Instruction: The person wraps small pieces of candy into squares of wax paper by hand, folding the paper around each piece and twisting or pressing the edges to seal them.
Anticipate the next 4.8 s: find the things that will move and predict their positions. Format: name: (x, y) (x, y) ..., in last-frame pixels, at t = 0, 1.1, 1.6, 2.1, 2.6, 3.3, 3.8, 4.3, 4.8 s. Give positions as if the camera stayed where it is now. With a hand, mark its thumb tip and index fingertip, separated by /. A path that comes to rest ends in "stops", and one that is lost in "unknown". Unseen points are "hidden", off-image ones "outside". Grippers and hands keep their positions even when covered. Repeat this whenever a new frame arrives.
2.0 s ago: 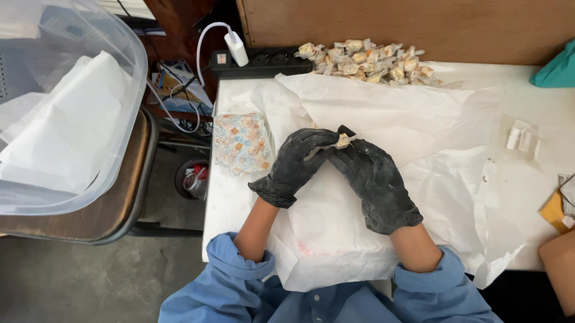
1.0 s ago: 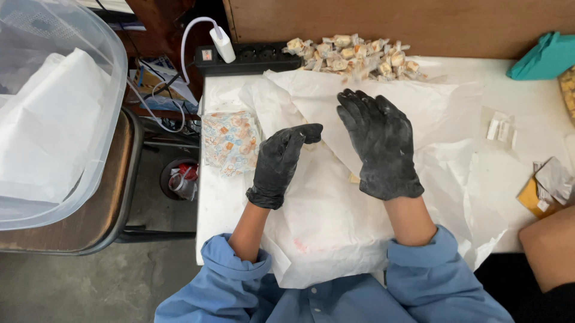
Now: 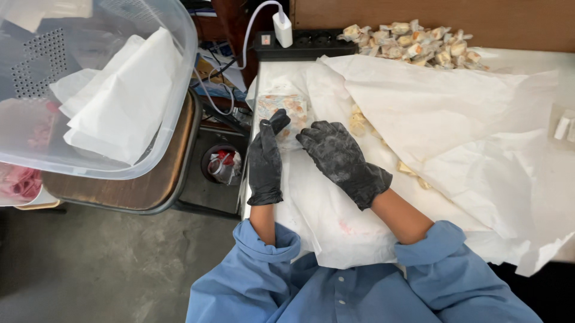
printed wax paper square: (287, 122) (388, 137) (356, 98) (358, 102) (355, 102) (380, 113) (386, 111) (378, 113) (391, 108)
cream-colored candy piece: hidden hidden hidden hidden (364, 143) (406, 117) (395, 121) stops
left hand: (277, 124)/(280, 111) (370, 131)/(361, 100) (350, 100)/(345, 90) (353, 105)/(347, 96) (352, 104)/(348, 93) (371, 137)/(365, 124) (380, 129)/(375, 115) (348, 128)/(347, 117) (396, 117)/(395, 101)
right hand: (311, 153)/(303, 140) (406, 124)/(407, 118) (367, 136)/(364, 123) (355, 139)/(360, 123) (358, 148)/(367, 133) (398, 125)/(417, 112) (394, 129)/(408, 112) stops

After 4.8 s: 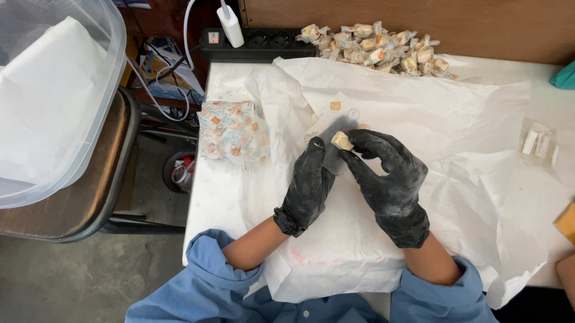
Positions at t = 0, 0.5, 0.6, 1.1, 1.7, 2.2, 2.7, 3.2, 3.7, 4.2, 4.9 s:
printed wax paper square: (333, 130) (322, 125) (325, 123) (353, 148) (355, 157) (356, 169) (354, 161) (349, 144) (357, 134) (345, 140) (333, 140)
cream-colored candy piece: (341, 141) (327, 132) (326, 131) (356, 151) (355, 154) (353, 161) (358, 156) (357, 147) (361, 139) (356, 142) (347, 145)
left hand: (342, 138)/(344, 119) (327, 134)/(326, 117) (322, 138)/(324, 123) (335, 149)/(334, 129) (354, 164)/(350, 141) (346, 156)/(342, 141) (325, 130)/(340, 124) (342, 151)/(346, 133) (328, 149)/(333, 136) (339, 152)/(343, 138) (340, 146)/(348, 133)
right hand: (343, 150)/(356, 134) (367, 140)/(385, 111) (363, 142)/(394, 97) (351, 164)/(368, 132) (357, 157)/(364, 139) (357, 155)/(357, 141) (359, 163)/(370, 139) (347, 150)/(368, 131) (364, 142)/(380, 119) (348, 150)/(366, 125) (354, 150)/(350, 128)

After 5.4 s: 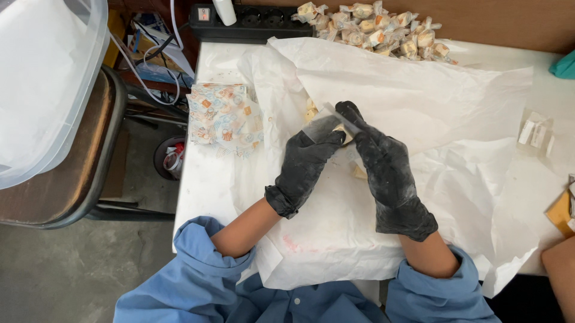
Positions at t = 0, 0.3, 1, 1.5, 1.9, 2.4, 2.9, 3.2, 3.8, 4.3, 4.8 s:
printed wax paper square: (329, 126) (322, 127) (337, 118) (342, 127) (343, 123) (343, 132) (355, 129) (358, 135) (377, 124) (346, 129) (358, 146)
cream-colored candy piece: (341, 132) (343, 129) (346, 121) (342, 135) (341, 135) (351, 146) (356, 144) (362, 148) (369, 134) (355, 132) (352, 141)
left hand: (339, 142)/(338, 122) (323, 129)/(333, 120) (323, 123)/(334, 114) (336, 121)/(338, 111) (334, 127)/(333, 112) (353, 149)/(342, 117) (360, 151)/(346, 116) (357, 150)/(342, 113) (347, 144)/(333, 96) (334, 131)/(344, 110) (341, 134)/(344, 120)
right hand: (353, 135)/(347, 112) (344, 146)/(335, 119) (347, 132)/(350, 97) (346, 140)/(344, 104) (350, 139)/(354, 106) (360, 142)/(367, 128) (366, 138)/(372, 118) (368, 141)/(374, 117) (371, 137)/(403, 112) (354, 146)/(372, 135) (366, 138)/(382, 132)

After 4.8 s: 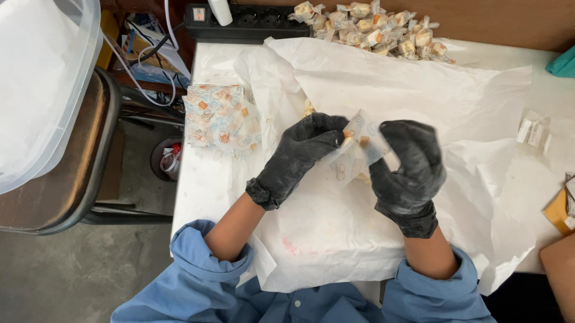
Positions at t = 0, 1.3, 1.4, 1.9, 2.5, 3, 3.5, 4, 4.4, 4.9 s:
printed wax paper square: (358, 146) (350, 122) (364, 127) (372, 125) (366, 127) (349, 131) (329, 125) (325, 128) (338, 126) (339, 127)
cream-colored candy piece: (351, 141) (349, 133) (357, 138) (369, 136) (362, 135) (350, 136) (349, 136) stops
left hand: (340, 134)/(343, 120) (346, 134)/(325, 99) (343, 133)/(330, 106) (356, 144)/(356, 129) (347, 135)/(338, 116) (340, 141)/(344, 125) (339, 143)/(339, 120) (327, 134)/(336, 120) (329, 132)/(337, 119) (347, 138)/(349, 120)
right hand: (366, 139)/(382, 132) (362, 133)/(370, 120) (368, 130)/(374, 120) (383, 125)/(384, 117) (378, 126)/(379, 118) (364, 128)/(368, 106) (341, 147)/(336, 124) (336, 151)/(333, 124) (346, 137)/(350, 115) (343, 141)/(352, 113)

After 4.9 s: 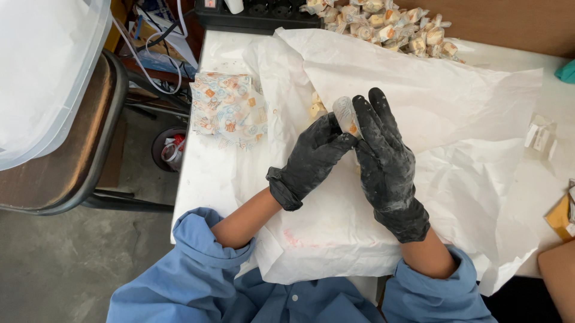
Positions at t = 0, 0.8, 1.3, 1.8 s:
printed wax paper square: (347, 118) (341, 127) (343, 137) (365, 148)
cream-colored candy piece: (351, 128) (344, 130) (343, 137) (361, 145)
left hand: (354, 131)/(356, 113) (352, 138)/(341, 115) (358, 147)/(346, 114) (358, 146)/(354, 119)
right hand: (350, 132)/(361, 104) (348, 138)/(359, 115) (357, 138)/(364, 121) (365, 144)/(380, 132)

